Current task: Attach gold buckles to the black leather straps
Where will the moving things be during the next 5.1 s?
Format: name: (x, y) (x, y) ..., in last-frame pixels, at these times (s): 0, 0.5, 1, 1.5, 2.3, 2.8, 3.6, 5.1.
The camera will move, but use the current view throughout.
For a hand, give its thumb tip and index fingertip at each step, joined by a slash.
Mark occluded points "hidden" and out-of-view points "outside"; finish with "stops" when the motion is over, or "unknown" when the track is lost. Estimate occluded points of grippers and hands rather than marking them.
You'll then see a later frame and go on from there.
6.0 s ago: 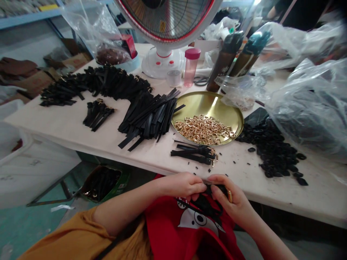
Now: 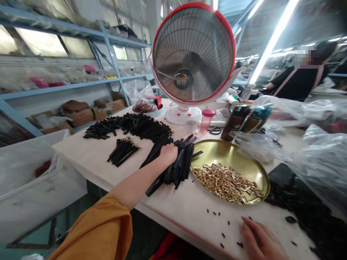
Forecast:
black leather strap: hidden (218, 179) (243, 247) (239, 242) (248, 236) (250, 247) (252, 236) (239, 224)
small black keeper loop: hidden hidden (300, 224) (284, 222) (264, 234) (257, 248) (247, 235) hidden
left hand: (178, 153)/(176, 152) (208, 178)/(211, 174) (255, 246)/(263, 239) (244, 230)/(248, 217) (253, 244)/(252, 255) (254, 253)/(246, 259) (246, 240)/(247, 226) (246, 236)/(241, 235)

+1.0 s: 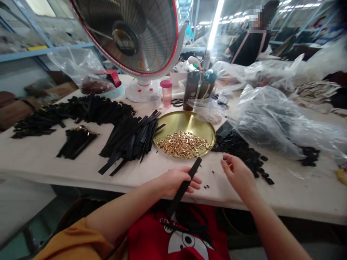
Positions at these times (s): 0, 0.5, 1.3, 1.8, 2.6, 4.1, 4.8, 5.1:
black leather strap: (184, 187) (181, 185) (186, 179) (189, 185) (191, 177) (181, 173) stops
small black keeper loop: (224, 160) (217, 162) (197, 174) (193, 184) (188, 178) hidden hidden hidden
left hand: (191, 183)/(197, 177) (184, 176)/(189, 166) (187, 182)/(188, 189) (189, 188)/(186, 194) (185, 182)/(189, 173) (184, 179)/(184, 180) stops
right hand: (221, 162)/(221, 158) (216, 163)/(215, 160) (199, 173)/(199, 169) (195, 186)/(192, 180) (191, 180)/(193, 188) (186, 180)/(184, 183) (186, 183)/(185, 187) (189, 179)/(185, 181)

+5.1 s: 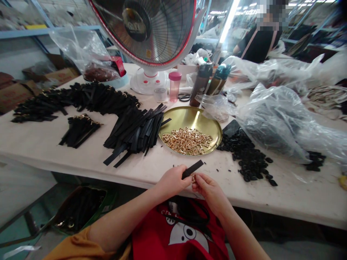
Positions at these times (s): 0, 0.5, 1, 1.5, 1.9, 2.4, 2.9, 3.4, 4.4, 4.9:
black leather strap: (189, 171) (191, 168) (194, 174) (189, 176) (193, 176) (192, 179) (196, 178) (197, 170) (198, 164) (190, 169)
gold buckle: (194, 178) (196, 177) (204, 167) (195, 172) (192, 179) (191, 184) (191, 180) (193, 171) (193, 165) hidden
left hand: (192, 177)/(189, 177) (196, 176)/(193, 177) (192, 178)/(190, 183) (192, 179)/(192, 182) (192, 181)/(190, 185) (191, 184)/(190, 189) (195, 183)/(191, 186) (197, 175)/(194, 179) (199, 167)/(199, 163) (193, 172)/(192, 175)
right hand: (197, 175)/(191, 177) (198, 179)/(195, 172) (207, 168)/(202, 167) (197, 173)/(198, 171) (197, 176)/(195, 180) (196, 180)/(195, 183) (196, 180)/(197, 183) (196, 172)/(197, 176) (210, 166)/(206, 166) (225, 159)/(223, 156)

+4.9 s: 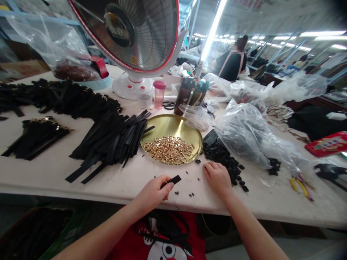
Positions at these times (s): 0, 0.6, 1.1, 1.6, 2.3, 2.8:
black leather strap: (171, 182) (172, 182) (169, 181) (170, 187) (177, 181) (175, 190)
small black keeper loop: hidden hidden hidden (208, 155) (188, 178) (180, 189)
left hand: (174, 185)/(173, 188) (174, 184)/(173, 188) (171, 184)/(171, 188) (172, 191)/(170, 196) (179, 185)/(178, 191) (176, 192)/(175, 200)
right hand: (205, 168)/(204, 165) (209, 146)/(209, 149) (211, 150)/(210, 149) (208, 155)/(210, 155) (190, 178)/(189, 179) (183, 188)/(181, 185)

